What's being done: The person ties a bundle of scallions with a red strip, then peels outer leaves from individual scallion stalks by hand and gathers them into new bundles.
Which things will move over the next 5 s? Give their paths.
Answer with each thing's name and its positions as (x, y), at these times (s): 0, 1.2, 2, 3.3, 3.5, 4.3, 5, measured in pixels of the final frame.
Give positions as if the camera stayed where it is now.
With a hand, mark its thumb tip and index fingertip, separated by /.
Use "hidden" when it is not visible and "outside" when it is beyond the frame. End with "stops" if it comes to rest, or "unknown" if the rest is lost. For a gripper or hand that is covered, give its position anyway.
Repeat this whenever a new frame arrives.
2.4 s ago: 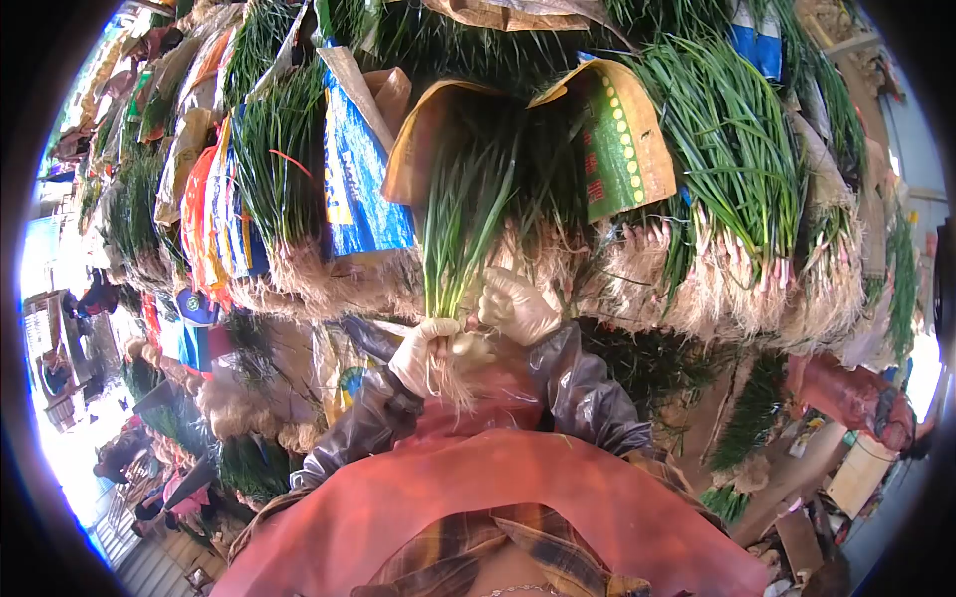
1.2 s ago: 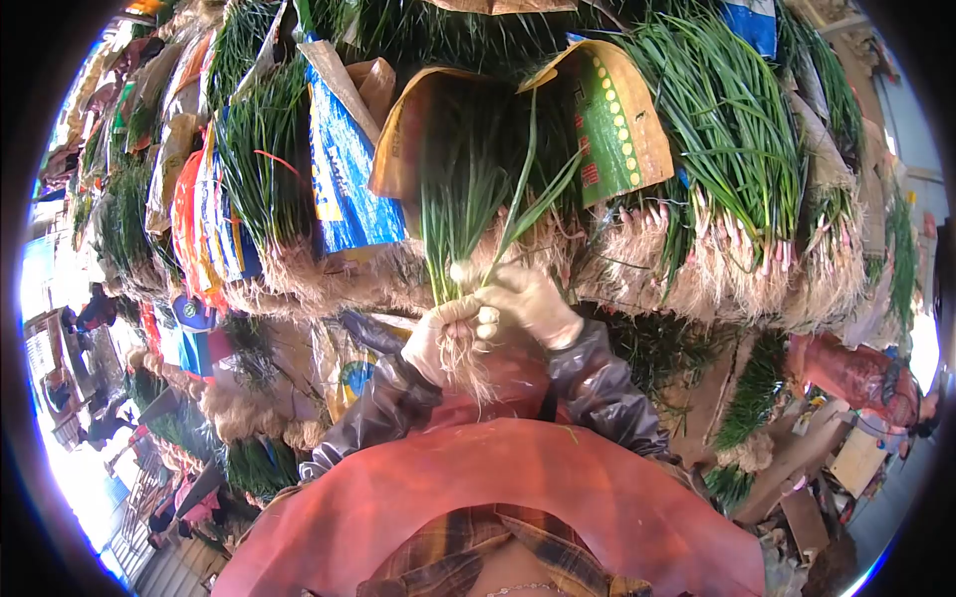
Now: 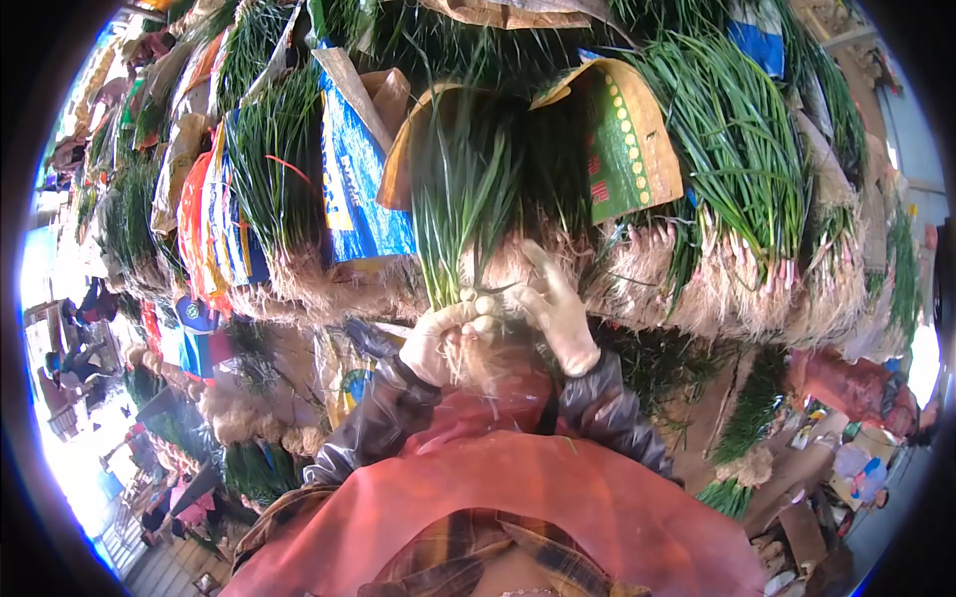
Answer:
bunch of green scallions: (451, 254) (487, 270) (377, 280) (448, 269) (449, 274) (434, 274) (521, 248)
left hand: (477, 306)/(486, 303) (476, 343)/(478, 337) (426, 343)/(441, 339) (429, 334)/(443, 337) (447, 339)/(464, 338) (452, 339)/(466, 345) (523, 327)/(527, 338)
right hand: (516, 301)/(526, 275) (497, 276)/(506, 272) (565, 208)/(563, 207) (463, 296)/(457, 312) (518, 288)/(518, 302) (549, 350)/(558, 337) (533, 317)/(536, 313)

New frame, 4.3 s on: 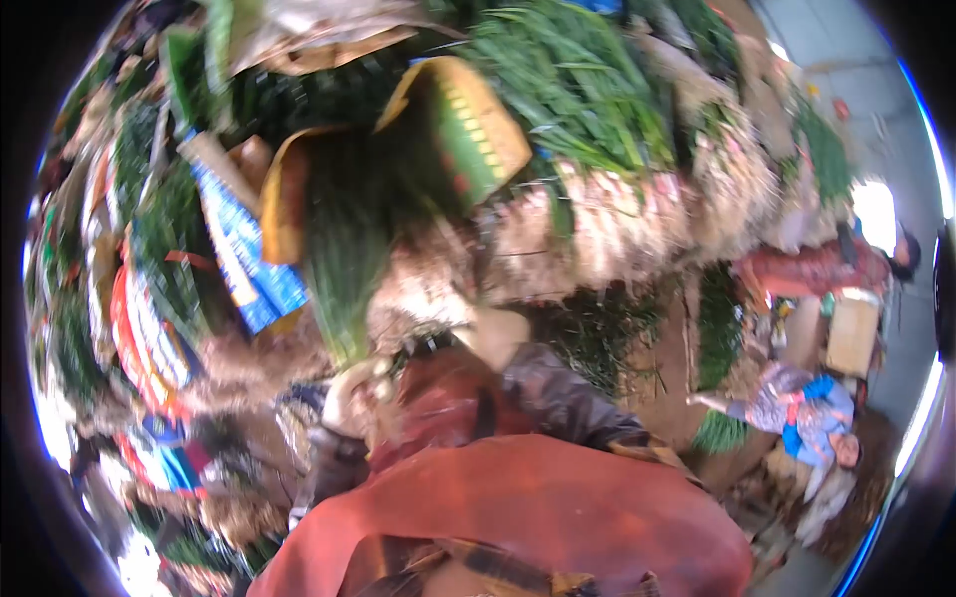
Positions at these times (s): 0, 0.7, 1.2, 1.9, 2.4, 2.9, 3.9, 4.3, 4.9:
bunch of green scallions: (342, 298) (402, 248) (419, 244) (360, 304) (359, 272) (357, 274) (351, 287) (324, 276) (330, 290)
left hand: (376, 354)/(391, 355) (432, 321)/(440, 331) (408, 339)/(418, 333) (384, 363)/(396, 364) (383, 335)/(396, 334) (392, 328)/(409, 322) (395, 345)/(407, 344) (378, 342)/(392, 336) (396, 335)/(407, 335)
right hand: (478, 339)/(484, 324) (438, 309)/(440, 305) (419, 318)/(416, 305) (456, 282)/(459, 280) (452, 257)/(467, 274) (395, 284)/(396, 293) (450, 298)/(466, 284) (441, 210)/(451, 213) (419, 266)/(427, 266)

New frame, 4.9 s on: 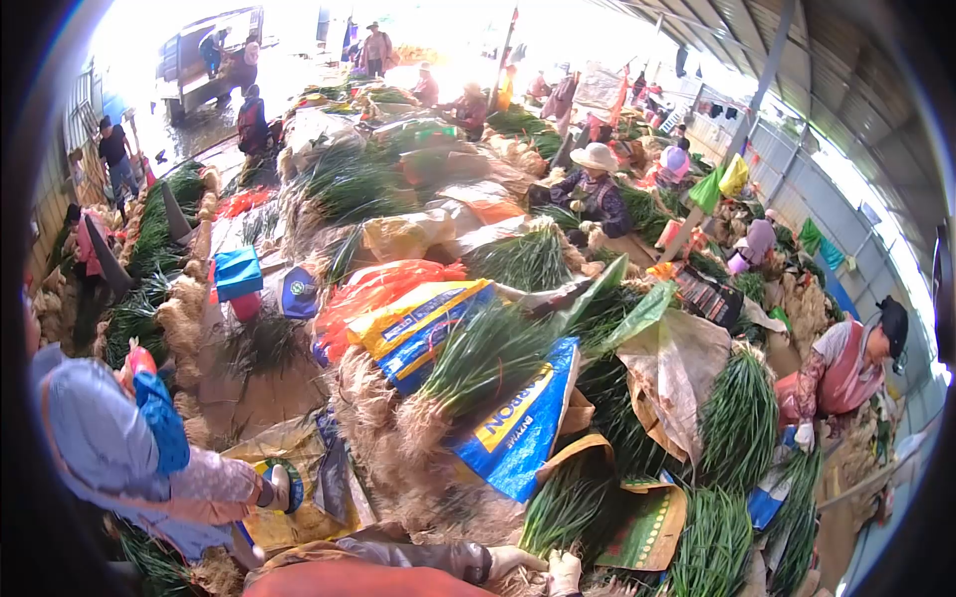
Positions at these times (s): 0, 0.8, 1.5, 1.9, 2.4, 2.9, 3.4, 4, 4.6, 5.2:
left hand: (548, 567)/(550, 573) (539, 564)/(544, 566) (526, 570)/(528, 571) (528, 560)/(533, 560) (550, 564)/(553, 568) (540, 563)/(542, 570) (540, 571)/(546, 576) (535, 572)/(535, 580) (543, 587)/(543, 595) (517, 566)/(524, 565)
right hand: (556, 551)/(553, 554) (541, 552)/(535, 550) (567, 540)/(590, 544) (607, 549)/(607, 556) (564, 565)/(557, 573) (581, 567)/(591, 560) (548, 570)/(552, 560) (561, 571)/(563, 577) (560, 564)/(571, 554) (575, 579)/(567, 579)

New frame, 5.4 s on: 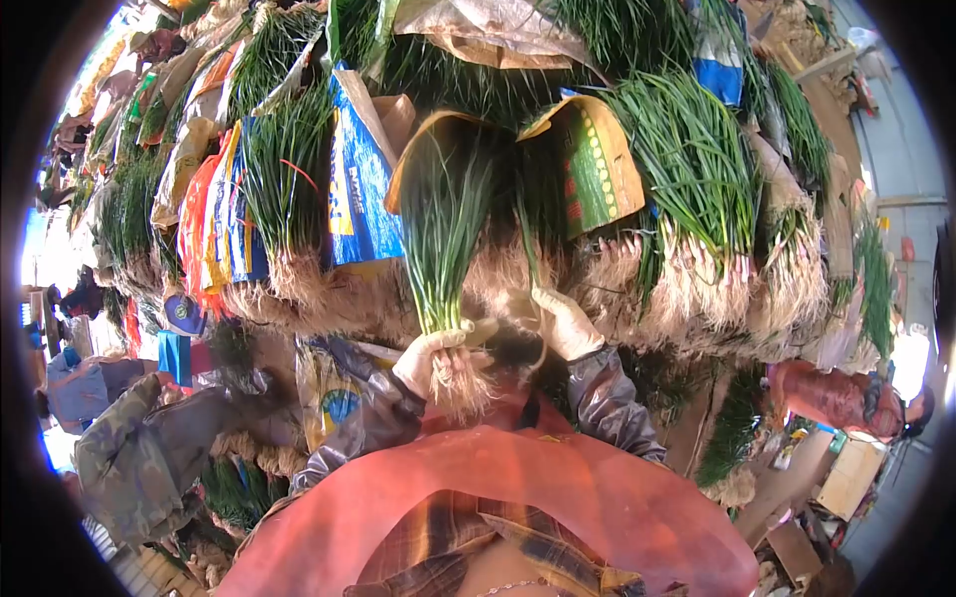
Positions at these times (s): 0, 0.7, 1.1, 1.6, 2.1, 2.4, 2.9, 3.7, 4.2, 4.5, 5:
bunch of green scallions: (441, 273) (417, 279) (433, 273) (448, 268) (451, 270) (450, 268) (462, 272) (465, 266) (458, 270) (452, 270) (457, 261)
single thin scallion stalk: (532, 257) (559, 340) hidden hidden hidden hidden hidden hidden hidden hidden hidden
left hand: (457, 338)/(467, 330) (443, 350)/(452, 342) (451, 334)/(461, 324) (459, 314)/(475, 311) (446, 318)/(474, 316) (444, 322)/(472, 321) (486, 336)/(492, 338) (474, 318)/(488, 316) (475, 321)/(487, 324) (459, 326)/(473, 330) (468, 307)/(481, 305)
right hand: (540, 294)/(524, 294) (570, 381)/(575, 378) (514, 234)/(530, 230) (513, 309)/(504, 304) (493, 282)/(476, 280) (465, 286)/(454, 297) (538, 319)/(543, 325) (511, 331)/(516, 332) (508, 291)/(509, 299) (516, 293)/(536, 295) (506, 321)/(508, 311)

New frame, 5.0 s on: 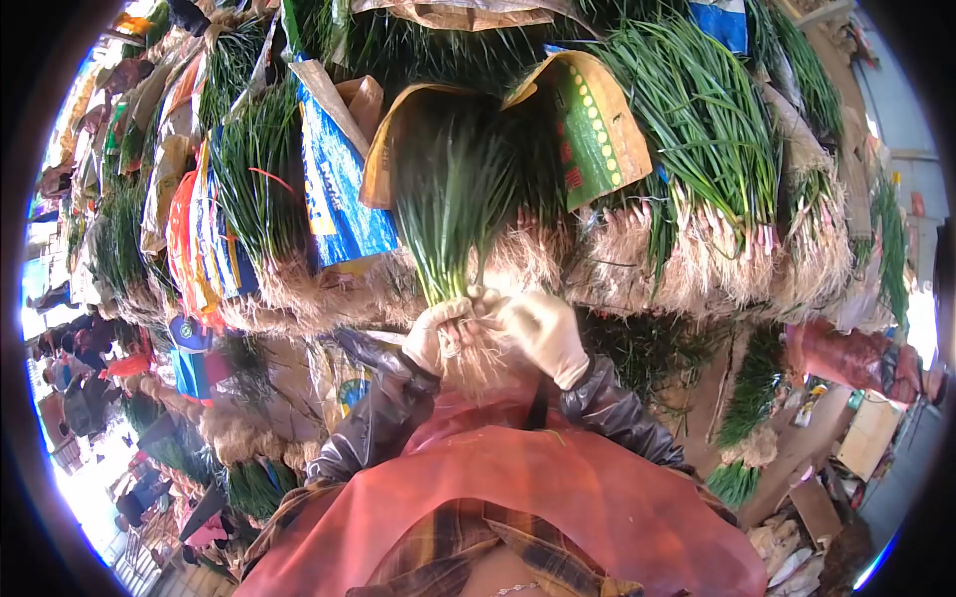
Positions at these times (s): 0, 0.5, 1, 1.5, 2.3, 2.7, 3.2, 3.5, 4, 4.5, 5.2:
bunch of green scallions: (444, 251) (434, 257) (441, 252) (445, 247) (446, 254) (442, 253) (433, 252) (441, 252) (459, 249) (425, 266) (459, 262)
left hand: (462, 301)/(476, 296) (454, 324)/(466, 310) (463, 309)/(474, 313) (458, 309)/(471, 301) (447, 314)/(467, 315) (444, 318)/(456, 321) (453, 328)/(464, 323) (468, 319)/(482, 322) (476, 314)/(483, 314) (443, 347)/(461, 335) (480, 323)/(490, 328)
right hand: (504, 314)/(506, 303) (534, 316)/(544, 315) (521, 286)/(528, 289) (496, 261)/(493, 254) (507, 314)/(493, 321) (521, 328)/(529, 326) (505, 256)/(496, 265) (495, 277)/(494, 280) (479, 271)/(496, 269) (549, 356)/(562, 356) (505, 283)/(504, 287)

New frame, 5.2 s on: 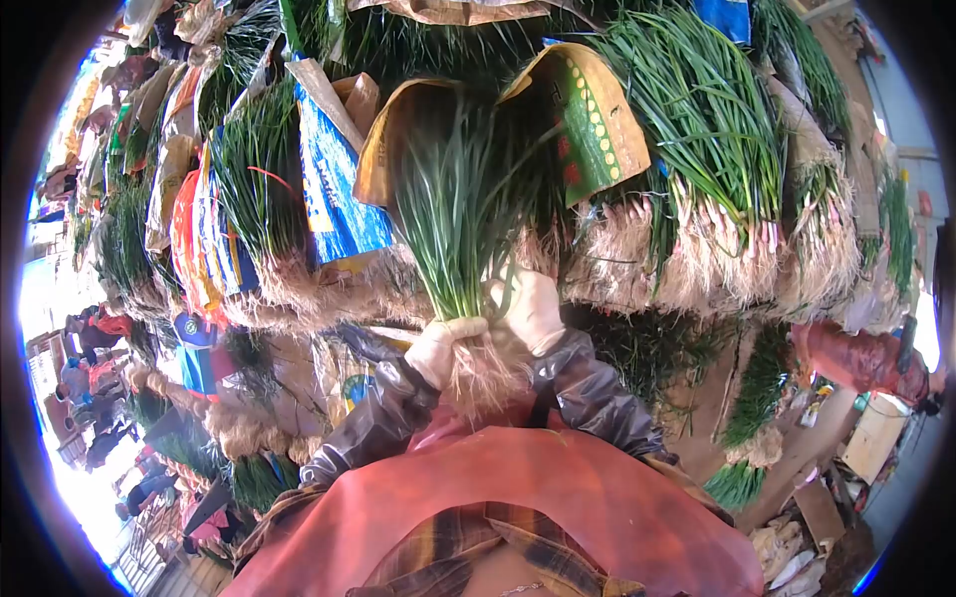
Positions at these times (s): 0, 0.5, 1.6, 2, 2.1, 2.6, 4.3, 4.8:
bunch of green scallions: (451, 261) (446, 268) (448, 256) (456, 261) (449, 265) (447, 252) (425, 249) (421, 254)
left hand: (473, 323)/(483, 328) (457, 335)/(476, 332) (464, 320)/(476, 313) (478, 335)/(484, 324) (472, 335)/(481, 324) (465, 321)/(473, 323) (426, 322)/(448, 310) (407, 324)/(429, 318)
right hand: (498, 282)/(498, 285) (568, 298)/(575, 289) (488, 289)/(482, 296) (489, 298)/(496, 302) (512, 306)/(520, 312) (504, 277)/(509, 282) (550, 297)/(556, 305) (546, 240)/(541, 260)

